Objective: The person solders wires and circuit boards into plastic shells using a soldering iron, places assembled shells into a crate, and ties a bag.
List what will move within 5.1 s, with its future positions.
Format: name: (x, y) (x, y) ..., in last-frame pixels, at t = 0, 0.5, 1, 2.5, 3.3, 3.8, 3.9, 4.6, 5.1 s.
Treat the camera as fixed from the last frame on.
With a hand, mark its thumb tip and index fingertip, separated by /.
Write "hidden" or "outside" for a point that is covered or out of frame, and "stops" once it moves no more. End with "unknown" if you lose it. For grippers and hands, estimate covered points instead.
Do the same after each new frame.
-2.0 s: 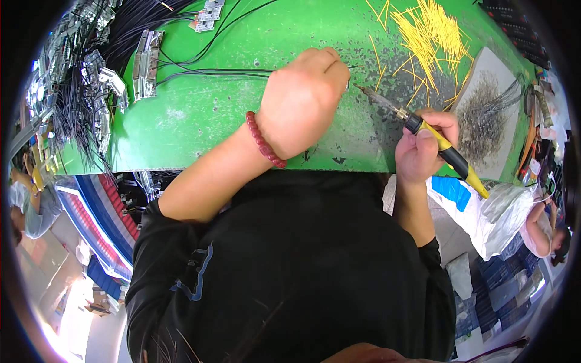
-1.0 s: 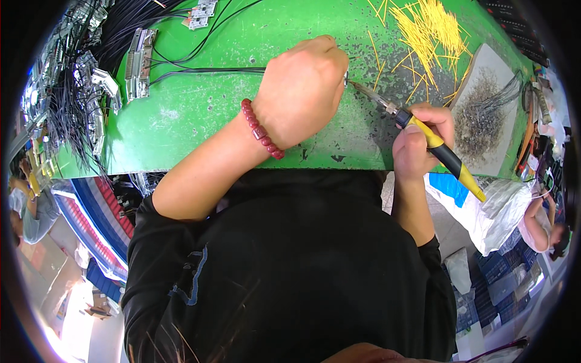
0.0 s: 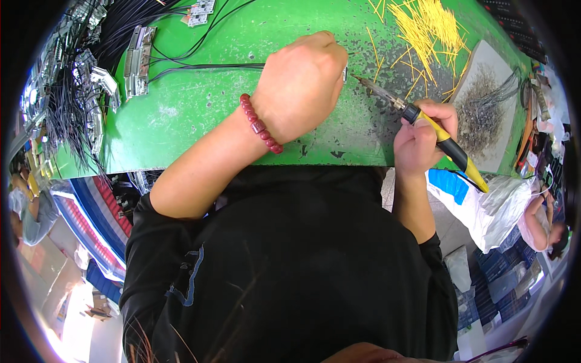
yellow and black soldering iron: (428, 125) (426, 126) (425, 125) (390, 77) (397, 99) (386, 85) (390, 90) (430, 121) (423, 121)
right hand: (419, 120)/(424, 107) (417, 121)/(422, 108) (416, 117)/(423, 109) (365, 56)/(369, 33) (363, 76)/(377, 53) (352, 69)/(362, 43) (362, 67)/(372, 44) (428, 114)/(428, 103) (412, 109)/(413, 99)

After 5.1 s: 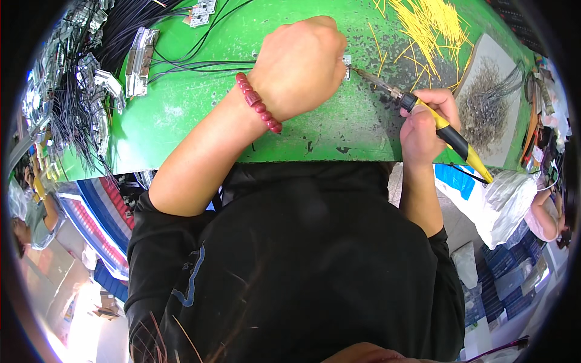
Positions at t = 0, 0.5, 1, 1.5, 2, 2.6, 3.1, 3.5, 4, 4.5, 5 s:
yellow and black soldering iron: (428, 115) (432, 113) (428, 112) (427, 115) (436, 111) (432, 112) (437, 116) (438, 111) (399, 81) (417, 104) (420, 109)
thin black wire: (212, 25) (212, 25) (212, 25) (212, 25) (212, 25) (212, 25) outside (317, 12) (318, 55) (211, 66) (211, 67)
left hand: (332, 58)/(324, 58) (331, 57)/(322, 57) (333, 53)/(322, 53) (337, 54)/(324, 53) (332, 50)/(320, 51) outside (306, 14)/(290, 7) (308, 28)/(305, 23) (325, 62)/(320, 52) (331, 70)/(325, 68) (332, 78)/(324, 77)
right hand: (416, 103)/(417, 94) (426, 105)/(427, 95) (420, 103)/(417, 92) (418, 102)/(420, 94) (434, 102)/(435, 87) (425, 100)/(428, 86) (425, 100)/(429, 87) (429, 93)/(430, 74) (351, 59)/(370, 32) (364, 78)/(389, 59) (373, 82)/(393, 62)

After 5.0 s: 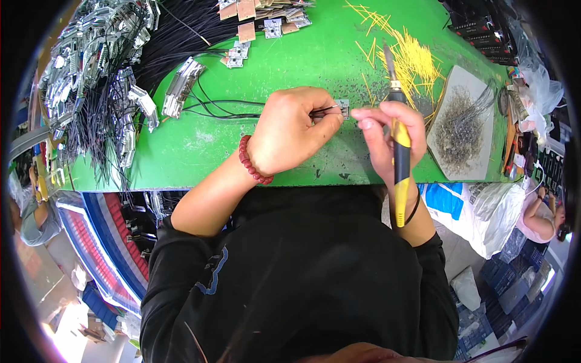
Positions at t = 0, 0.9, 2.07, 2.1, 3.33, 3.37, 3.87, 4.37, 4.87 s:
yellow and black soldering iron: (399, 134) (353, 117) (471, 178) (469, 177) (371, 126) (371, 127) (369, 127) (416, 140) (409, 152)
thin black wire: (247, 103) (247, 105) (275, 77) (274, 77) (261, 84) stops
left hand: (336, 117)/(330, 116) (332, 123)/(330, 118) (324, 118)/(325, 116) (326, 118)/(327, 116) (328, 122)/(338, 117) (328, 123)/(339, 118) (327, 122)/(335, 116) (323, 123)/(337, 117) (322, 123)/(339, 116)
right hand: (365, 119)/(379, 102) (348, 117)/(335, 106) (472, 169)/(470, 163) (471, 168)/(469, 163) (350, 128)/(351, 106) (349, 128)/(351, 106) (350, 125)/(348, 107) (405, 140)/(405, 102) (396, 141)/(400, 133)

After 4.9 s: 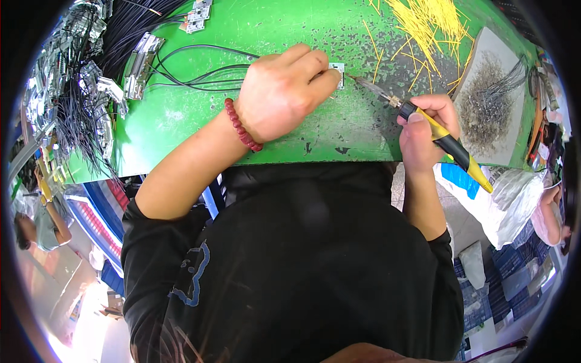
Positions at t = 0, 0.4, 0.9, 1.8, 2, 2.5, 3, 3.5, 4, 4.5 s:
yellow and black soldering iron: (427, 126) (419, 122) (431, 125) (421, 117) (403, 87) (356, 90) (360, 99) (498, 169) (490, 160) (485, 170)
thin black wire: (227, 49) (226, 49) (226, 49) (214, 49) (210, 49) (205, 49) (245, 31) (246, 33) (255, 34) (242, 31)
left hand: (313, 84)/(335, 76) (315, 85)/(336, 76) (315, 83)/(334, 77) (323, 77)/(324, 70) (322, 77)/(318, 72) (309, 86)/(306, 82) (326, 90)/(327, 87) (320, 90)/(322, 90) (318, 90)/(318, 90) (327, 90)/(326, 88)
right hand: (410, 111)/(415, 101) (399, 110)/(408, 99) (426, 117)/(425, 102) (397, 96)/(402, 67) (346, 82)/(369, 38) (350, 90)/(329, 73) (343, 92)/(339, 69) (500, 154)/(499, 142) (488, 145)/(492, 137) (486, 156)/(484, 149)

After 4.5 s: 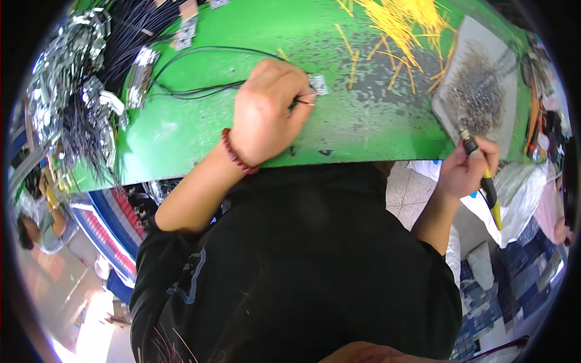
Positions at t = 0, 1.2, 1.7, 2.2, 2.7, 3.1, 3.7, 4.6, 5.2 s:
yellow and black soldering iron: (478, 162) (398, 141) (404, 139) (404, 137) (401, 134) (397, 131) (378, 106) (374, 96) (378, 89)
left hand: (306, 96)/(303, 94) (304, 91)/(301, 91) (304, 90)/(303, 90) (303, 94)/(302, 92) (302, 87)/(295, 88) (303, 88)/(295, 89) (305, 89)/(297, 88) (310, 84)/(304, 78) unknown
right hand: (477, 147)/(474, 140) (376, 131)/(384, 118) (388, 131)/(395, 117) (389, 129)/(395, 117) (388, 126)/(390, 113) (380, 123)/(383, 110) (331, 101)/(343, 66) (338, 83)/(346, 57) (341, 76)/(348, 51)

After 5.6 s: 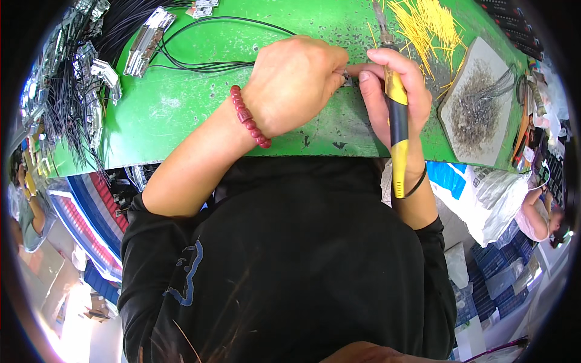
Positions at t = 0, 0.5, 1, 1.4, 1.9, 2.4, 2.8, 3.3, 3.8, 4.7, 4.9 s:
yellow and black soldering iron: (394, 91) (383, 93) (479, 168) (482, 165) (483, 158) (484, 168) (422, 139) (413, 139) (411, 136) (418, 138) (417, 137)
thin black wire: (240, 18) (243, 18) (255, 21) (264, 22) (262, 23) (248, 17) (243, 21) (244, 18) (241, 19) (245, 18) (246, 18)
left hand: (337, 75)/(330, 70) (336, 74)/(329, 72) (325, 85)/(321, 84) (321, 87)/(317, 82) (324, 84)/(317, 82) (331, 82)/(325, 82) (328, 83)/(323, 81) (330, 82)/(322, 81) (329, 82)/(321, 81) (326, 86)/(321, 81) (331, 83)/(324, 80)
right hand: (364, 71)/(372, 52) (355, 80)/(358, 58) (485, 160)/(482, 140) (482, 151)/(483, 147) (483, 145)/(484, 141) (486, 157)/(485, 151) (418, 132)/(418, 121) (402, 129)/(407, 118) (397, 127)/(402, 117) (408, 130)/(411, 119) (409, 129)/(411, 119)

